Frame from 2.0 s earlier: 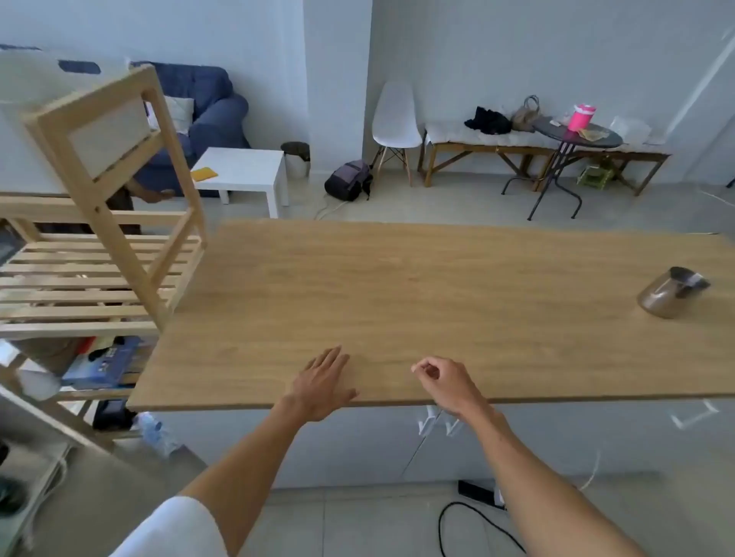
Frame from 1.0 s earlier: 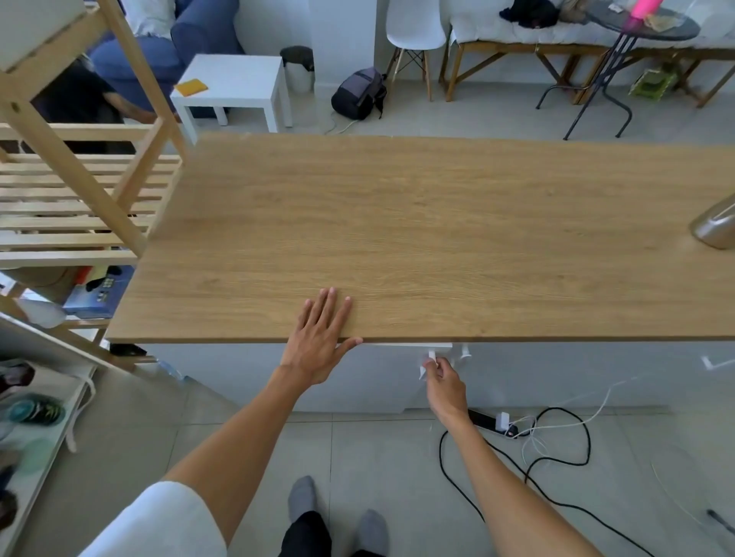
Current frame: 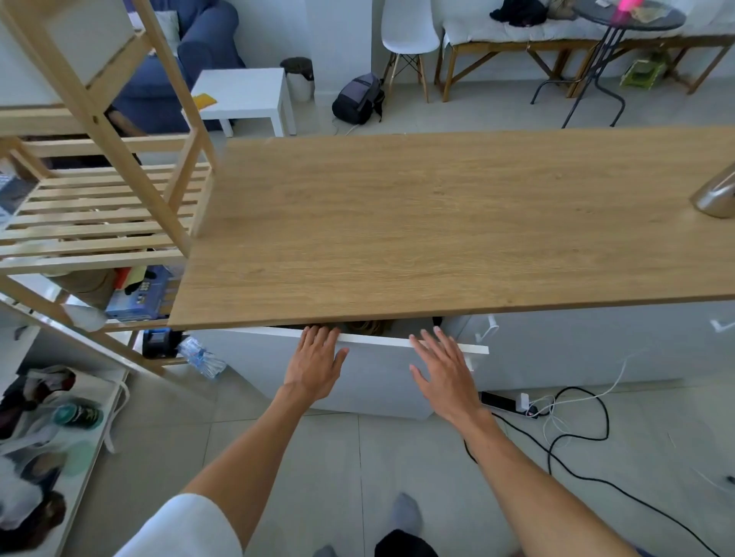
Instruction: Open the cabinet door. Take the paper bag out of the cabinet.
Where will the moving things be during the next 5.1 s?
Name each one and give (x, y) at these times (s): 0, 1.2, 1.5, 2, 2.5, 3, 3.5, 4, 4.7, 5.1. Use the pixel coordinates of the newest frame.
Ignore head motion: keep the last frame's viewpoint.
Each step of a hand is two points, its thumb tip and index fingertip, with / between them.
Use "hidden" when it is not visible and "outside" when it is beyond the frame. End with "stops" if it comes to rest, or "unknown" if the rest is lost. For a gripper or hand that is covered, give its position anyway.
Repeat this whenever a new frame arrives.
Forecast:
white cabinet door: (350, 376) (300, 463) (276, 483) (227, 513) (227, 395) stops
stack of wide brown paper bags: hidden (276, 342) (276, 342) (276, 342) (276, 342) (276, 342) (276, 342) (283, 322) (288, 353) (288, 382)
large clear plastic bag wrapper: hidden (275, 348) (275, 348) (275, 348) (275, 348) (275, 348) (275, 348) (285, 327) (295, 367) (295, 396)
left hand: (346, 346)/(335, 330) (250, 413)/(227, 377) (219, 437)/(204, 400) (220, 431)/(205, 409) (252, 393)/(238, 379) (259, 373)/(251, 370) (257, 340)/(256, 338) (268, 313)/(258, 325) (280, 357)/(258, 369) (275, 388)/(263, 391)
right hand: (413, 363)/(416, 334) (292, 528)/(279, 469) outside/(236, 506) (299, 435)/(303, 398) (334, 379)/(348, 360) (332, 362)/(341, 359) (332, 335)/(336, 336) (315, 300)/(322, 312) (318, 341)/(331, 350) (306, 371)/(339, 370)

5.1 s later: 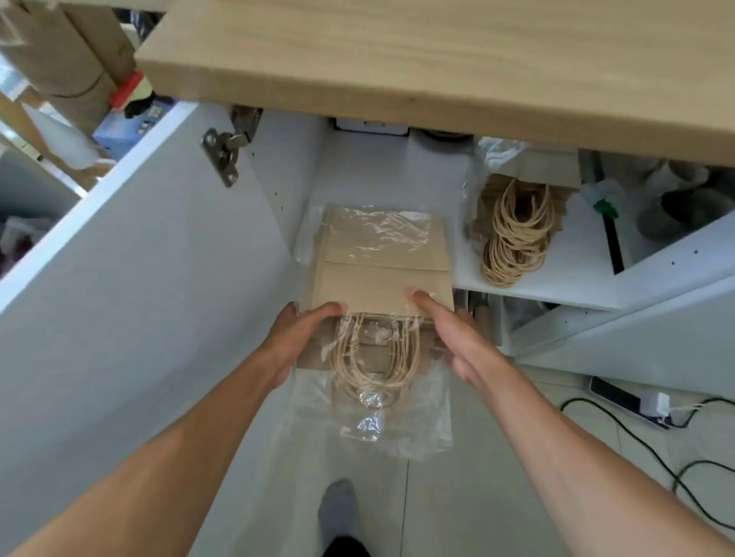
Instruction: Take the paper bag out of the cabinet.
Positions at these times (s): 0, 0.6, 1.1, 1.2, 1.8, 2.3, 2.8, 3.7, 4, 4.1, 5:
stack of wide brown paper bags: (381, 293) (474, 452) hidden hidden outside outside outside stops
large clear plastic bag wrapper: (377, 324) (455, 546) hidden hidden outside outside outside stops
stack of narrow brown paper bags: (526, 195) (526, 195) (526, 195) (526, 195) (526, 195) (526, 195) (526, 195) (526, 195) (526, 195) (551, 182) (561, 327)
small clear plastic pack of paper bags: (519, 207) (519, 207) (519, 207) (519, 207) (519, 207) (519, 207) (519, 207) (519, 207) (519, 207) (526, 196) (523, 315)
left hand: (347, 301)/(316, 305) (399, 543)/(308, 476) unknown
right hand: (405, 284)/(442, 300) (569, 453)/(534, 394) unknown

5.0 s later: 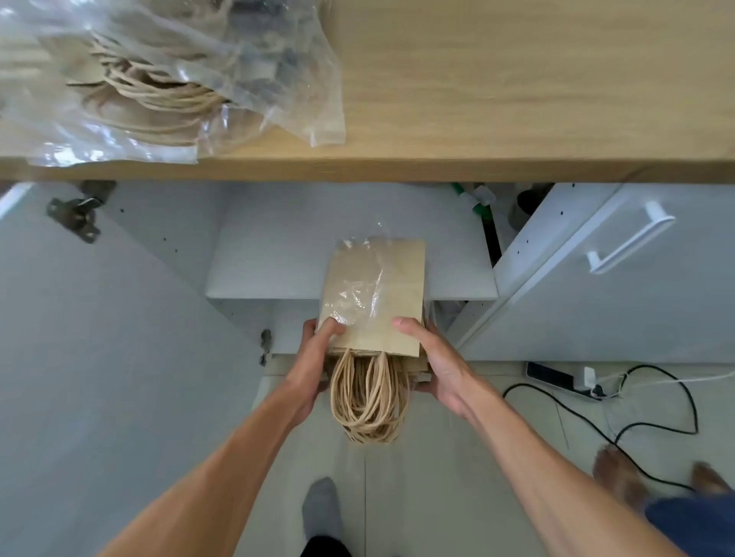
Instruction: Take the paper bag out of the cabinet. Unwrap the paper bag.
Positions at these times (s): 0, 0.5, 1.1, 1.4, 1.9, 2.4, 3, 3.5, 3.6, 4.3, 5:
small clear plastic pack of paper bags: (370, 316) hidden hidden hidden hidden hidden hidden hidden hidden outside hidden
left hand: (347, 327)/(343, 334) (291, 419)/(271, 401) unknown
right hand: (388, 317)/(386, 318) (374, 421)/(370, 405) outside/(555, 26) outside outside outside outside outside outside outside outside

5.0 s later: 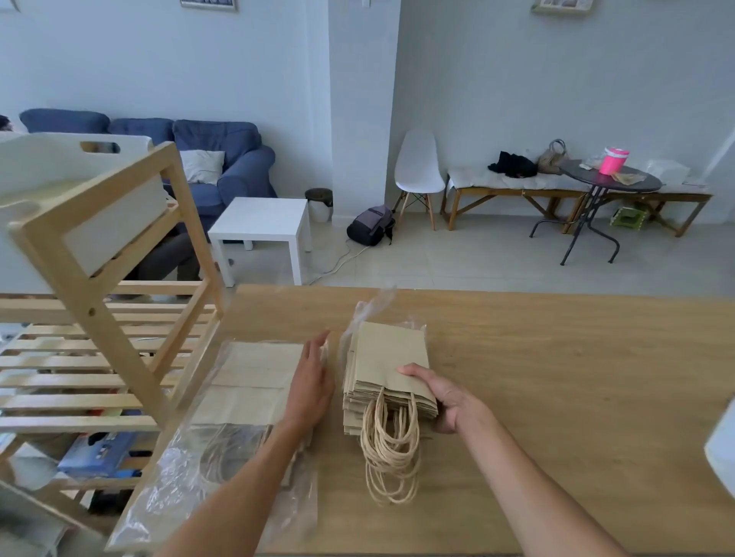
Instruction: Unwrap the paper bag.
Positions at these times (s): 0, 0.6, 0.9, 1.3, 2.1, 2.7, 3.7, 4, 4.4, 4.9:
stack of narrow brown paper bags: (390, 373) (387, 412) (383, 419) (386, 438) (372, 465) (389, 469) (389, 478) (394, 467) (376, 386) (296, 318)
left hand: (325, 369)/(328, 334) (358, 425)/(368, 384) (358, 440)/(359, 410) (369, 457)/(356, 405) (363, 477)/(343, 430) (370, 460)/(348, 409) (360, 480)/(351, 448) (368, 468)/(361, 450) (355, 373)/(337, 366) (262, 291)/(248, 283)
right hand: (391, 378)/(387, 394) (405, 378)/(393, 406) (438, 376)/(403, 411) (450, 389)/(409, 446) (391, 471)/(402, 441) (390, 477)/(408, 445) (406, 484)/(419, 451) (410, 467)/(421, 445) (390, 366)/(397, 359) (295, 327)/(295, 294)

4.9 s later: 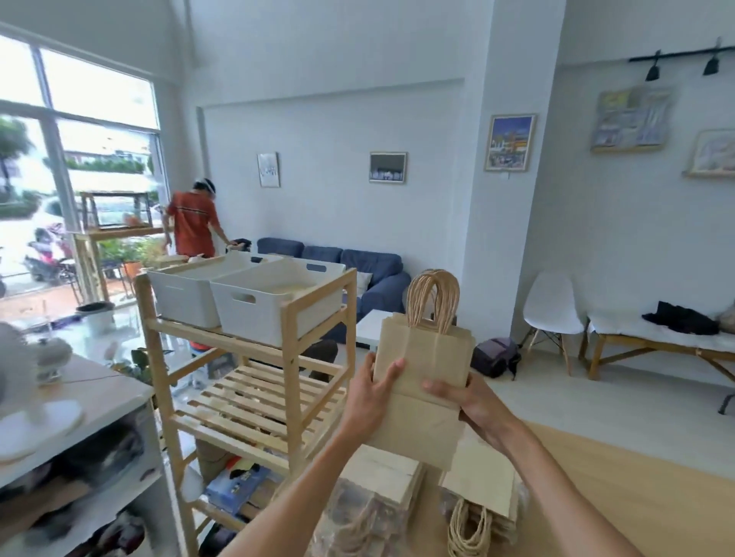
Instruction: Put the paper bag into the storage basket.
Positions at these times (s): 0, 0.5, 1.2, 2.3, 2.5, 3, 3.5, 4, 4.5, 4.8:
stack of narrow brown paper bags: (421, 379) (348, 312) (294, 224) (281, 283) (283, 280) (278, 281) stops
left hand: (403, 360)/(394, 355) (336, 294)/(329, 293) (235, 287)/(242, 288) (238, 288)/(240, 288) (237, 288)/(241, 288) (236, 287)/(240, 288) (238, 284)/(241, 288) (335, 297)/(335, 289) (364, 413)/(355, 398) (344, 453)/(332, 435)
right hand: (420, 385)/(421, 370) (350, 311)/(352, 300) (298, 240)/(306, 230) (307, 300)/(288, 270) (305, 290)/(304, 254) (283, 269)/(298, 286) (290, 255)/(298, 259) (372, 285)/(379, 282) (411, 404)/(414, 409) (419, 474)/(412, 476)

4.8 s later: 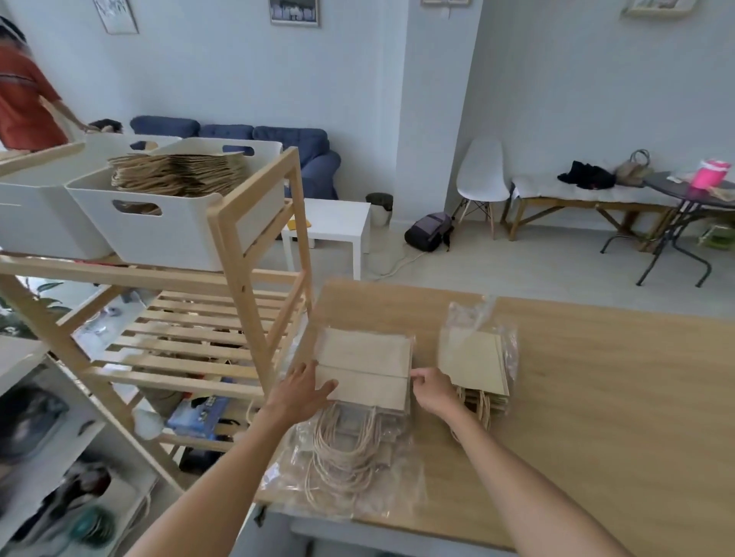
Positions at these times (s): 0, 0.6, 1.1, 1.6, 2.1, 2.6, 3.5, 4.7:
stack of wide brown paper bags: (359, 385) (354, 384) (352, 378) (350, 381) (354, 379) (367, 406) (404, 484) (415, 427)
large clear plastic bag wrapper: (350, 419) (345, 417) (340, 412) (339, 411) (346, 388) (323, 348) (344, 413) (344, 413)
left hand: (335, 378)/(313, 359) (331, 374)/(310, 413) (325, 364)/(318, 386) (318, 365)/(315, 370) (316, 355)/(317, 377) (307, 339)/(299, 347) (351, 530)/(358, 466) (379, 446)/(369, 413)
right hand: (419, 380)/(409, 381) (386, 376)/(398, 384) (370, 367)/(385, 389) (360, 384)/(376, 401) (363, 386)/(376, 399) (382, 417)/(390, 420) (428, 506)/(432, 511) (433, 458)/(451, 418)

